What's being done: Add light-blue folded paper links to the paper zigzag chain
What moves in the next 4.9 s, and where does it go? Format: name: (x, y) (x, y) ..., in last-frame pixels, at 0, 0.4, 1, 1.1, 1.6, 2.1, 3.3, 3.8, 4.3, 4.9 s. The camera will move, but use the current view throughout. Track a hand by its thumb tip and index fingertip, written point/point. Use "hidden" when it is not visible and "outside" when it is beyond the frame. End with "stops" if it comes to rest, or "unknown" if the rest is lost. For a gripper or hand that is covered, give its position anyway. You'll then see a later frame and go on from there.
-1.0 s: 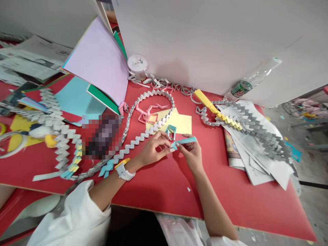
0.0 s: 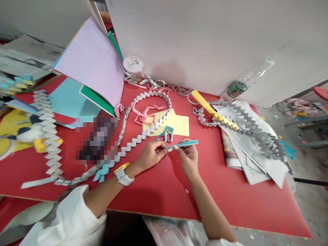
light-blue folded paper strip: (183, 144) (180, 142) (172, 146) (174, 144) (170, 152) (172, 154) (174, 149) stops
left hand: (172, 150)/(166, 153) (171, 147)/(165, 152) (166, 144)/(168, 143) (165, 143)/(166, 141) (172, 160)/(175, 152) (170, 156)/(176, 154) (171, 156)/(166, 158) (172, 150)/(168, 142) (171, 148)/(168, 149) (169, 148)/(164, 151)
right hand: (175, 145)/(181, 143) (171, 146)/(171, 145) (175, 148)/(174, 153) (179, 144)/(176, 148) (180, 145)/(177, 146) (180, 146)/(175, 147) (174, 146)/(173, 150) (175, 146)/(178, 141) (174, 147)/(174, 143) (174, 147)/(171, 141)

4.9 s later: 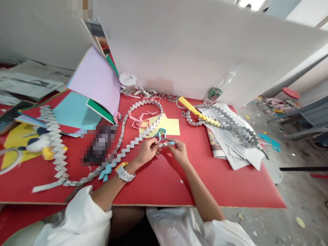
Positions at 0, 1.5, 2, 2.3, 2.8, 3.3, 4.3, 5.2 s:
light-blue folded paper strip: (168, 143) hidden hidden hidden hidden hidden hidden (155, 120)
grey zigzag paper chain with light-blue end: (149, 131) (149, 131) (149, 131) (149, 131) (149, 131) (149, 131) (149, 131) (167, 128)
grey and yellow zigzag paper chain with yellow handle: (225, 124) outside (205, 148) (128, 139) (46, 130) stops
left hand: (162, 144)/(159, 148) (190, 180)/(179, 139) (142, 146)/(128, 134) unknown
right hand: (166, 143)/(164, 139) outside (258, 170)/(221, 142) (229, 120)/(217, 113) (224, 110)/(214, 109) (169, 135)/(169, 132) (128, 155)/(120, 145) (167, 113)/(164, 106)

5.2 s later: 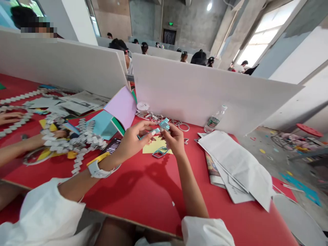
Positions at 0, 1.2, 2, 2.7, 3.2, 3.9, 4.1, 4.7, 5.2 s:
light-blue folded paper strip: (153, 132) (152, 108) (150, 119) (151, 113) (152, 115) (150, 116) (151, 116) (150, 115) (159, 121)
grey zigzag paper chain with light-blue end: (164, 143) (158, 130) (154, 134) (149, 130) (151, 130) (150, 130) (150, 130) (150, 130) (154, 134)
left hand: (155, 132)/(155, 124) (157, 109)/(154, 106) (155, 118)/(157, 113) (154, 111)/(156, 110) (153, 113)/(155, 109) (152, 113)/(155, 112) (153, 115)/(156, 113) (152, 112)/(155, 113) (158, 126)/(160, 108)
right hand: (161, 129)/(161, 125) (159, 114)/(166, 110) (158, 113)/(163, 111) (162, 108)/(160, 104) (161, 109)/(159, 104) (156, 111)/(155, 107) (156, 112)/(155, 108) (155, 113)/(155, 106) (160, 113)/(161, 104)

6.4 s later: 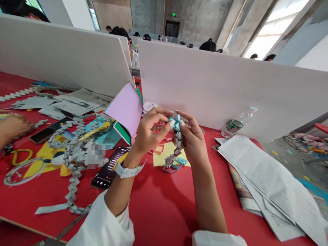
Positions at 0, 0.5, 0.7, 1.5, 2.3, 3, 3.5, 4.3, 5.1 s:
grey zigzag paper chain with light-blue end: (176, 149) (173, 148) (174, 149) (179, 152) (175, 151) (169, 154) (169, 156) (169, 158) (170, 154)
left hand: (173, 123)/(171, 124) (170, 122)/(176, 113) (172, 124)/(174, 107) (174, 130)/(177, 128) (173, 121)/(174, 114) (171, 120)/(172, 116) (170, 120)/(170, 117) (171, 122)/(171, 121) (170, 118)/(166, 118)
right hand: (181, 121)/(178, 113) (182, 120)/(180, 113) (181, 120)/(180, 114) (180, 124)/(189, 121) (175, 127)/(180, 111) (170, 127)/(174, 110) unknown

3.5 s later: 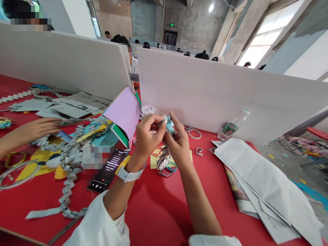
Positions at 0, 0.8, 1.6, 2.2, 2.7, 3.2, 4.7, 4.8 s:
light-blue folded paper strip: (168, 122) (168, 125) (165, 122) (168, 124) (170, 125) (169, 126) (165, 129) (164, 127)
grey zigzag paper chain with light-blue end: (165, 156) (165, 159) (166, 154) (163, 153) (166, 155) (169, 157) (172, 161) (172, 160)
left hand: (166, 122)/(166, 119) (167, 124)/(167, 123) (166, 120)/(162, 120) (165, 124)/(169, 120) (167, 125)/(169, 122) (168, 127)/(169, 123) stops

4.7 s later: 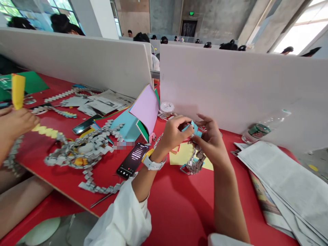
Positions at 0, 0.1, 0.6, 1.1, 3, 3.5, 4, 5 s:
light-blue folded paper strip: (190, 128) (189, 126) (188, 123) (195, 120) (193, 121) (200, 120) (197, 121) (197, 123)
left hand: (192, 126)/(194, 124) (192, 125)/(194, 124) (189, 121)/(192, 119) (193, 121)/(196, 116) (191, 122)/(191, 119) (198, 123)/(194, 114) (196, 123)/(192, 116) (193, 122)/(195, 123)
right hand: (192, 135)/(198, 115) (191, 134)/(198, 115) (190, 131)/(193, 120) (196, 126)/(199, 115) (196, 129)/(196, 114) (201, 128)/(204, 111) (197, 128)/(200, 112) (195, 131)/(198, 115)

